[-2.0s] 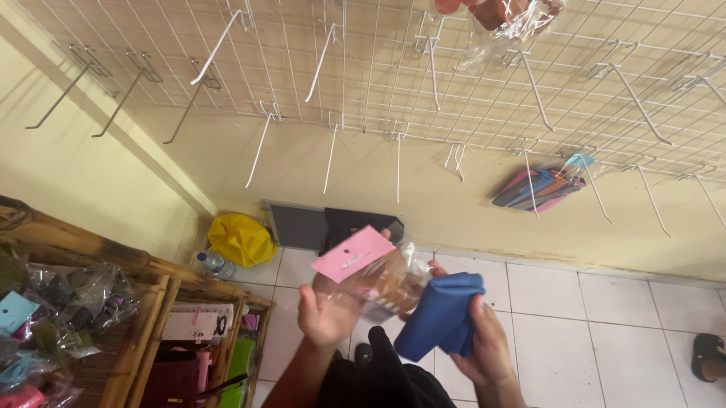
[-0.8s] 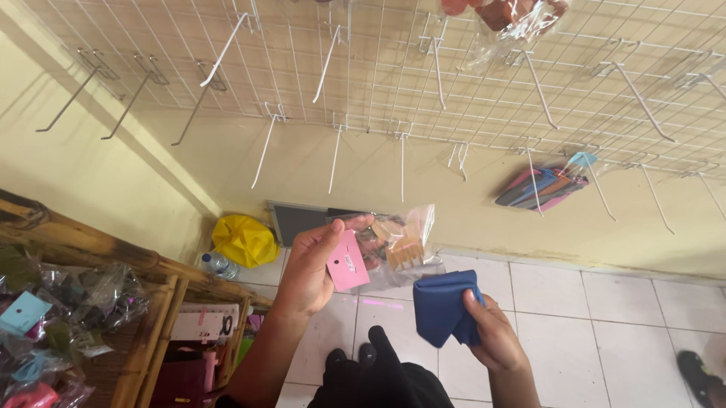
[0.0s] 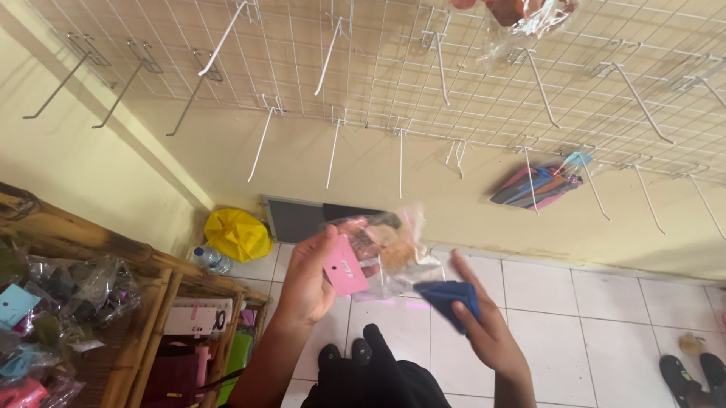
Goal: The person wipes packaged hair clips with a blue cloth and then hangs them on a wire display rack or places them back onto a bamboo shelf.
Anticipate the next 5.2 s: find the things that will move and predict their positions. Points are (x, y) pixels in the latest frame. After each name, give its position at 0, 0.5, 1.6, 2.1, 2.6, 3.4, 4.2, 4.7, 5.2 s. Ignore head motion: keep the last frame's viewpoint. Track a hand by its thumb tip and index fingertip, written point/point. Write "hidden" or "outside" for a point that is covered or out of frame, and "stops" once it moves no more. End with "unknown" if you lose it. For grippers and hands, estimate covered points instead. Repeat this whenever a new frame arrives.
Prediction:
folded blue cloth: (449, 301) (467, 285) (466, 300) (401, 343) (412, 331) (392, 306) (461, 372) (396, 324) (569, 275)
bagged tan hair clip with pink card: (380, 258) (404, 300) (398, 284) (383, 280) (399, 294) (382, 286) (365, 312) (386, 300) (518, 252)
left hand: (330, 233)/(359, 229) (359, 257)/(387, 261) (363, 278)/(383, 261) (340, 263)/(362, 247) (348, 280)/(362, 256) (351, 301)/(383, 296) (326, 295)/(365, 291) (357, 304)/(386, 304) (496, 235)/(520, 218)
right hand: (457, 305)/(446, 284) (458, 300)/(448, 296) (464, 304)/(463, 278) (423, 338)/(409, 316) (419, 339)/(417, 316) (385, 326)/(383, 294) (470, 357)/(441, 353) (401, 340)/(396, 326) (559, 279)/(553, 263)

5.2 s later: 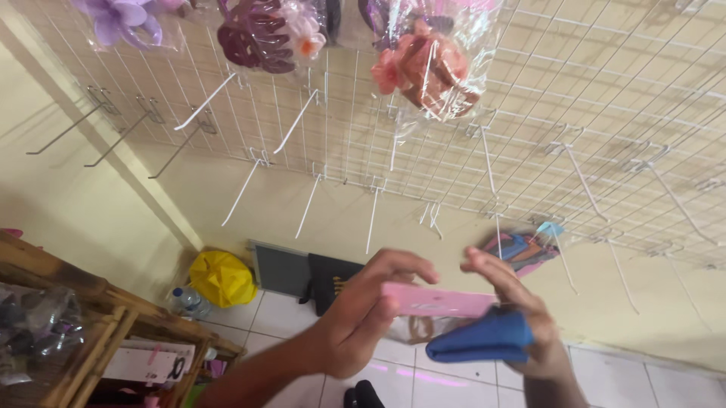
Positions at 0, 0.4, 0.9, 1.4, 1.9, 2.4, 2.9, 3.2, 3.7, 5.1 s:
folded blue cloth: (482, 338) (502, 211) (494, 109) (495, 76) (474, 85) (379, 301) (310, 380) outside outside outside
bagged tan hair clip with pink card: (431, 312) (454, 171) (450, 59) (447, 23) (423, 17) (423, 17) hidden hidden hidden hidden
left hand: (387, 297)/(424, 278) (428, 141)/(427, 137) outside/(422, 14) outside outside (356, 306)/(337, 290) outside outside outside outside
right hand: (473, 341)/(468, 324) (485, 209)/(488, 169) (499, 107)/(493, 86) (501, 64)/(493, 32) (476, 82)/(469, 41) (382, 312)/(372, 294) (331, 355)/(318, 350) (279, 405)/(265, 405) outside outside

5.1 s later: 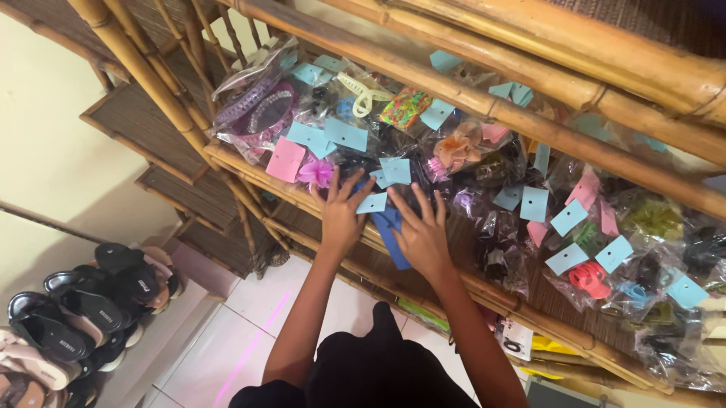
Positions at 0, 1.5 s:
folded blue cloth: (391, 232) outside
bagged blue hair clip with light blue card: (365, 190) outside
left hand: (366, 205)/(374, 179) outside
right hand: (392, 229)/(400, 218) outside

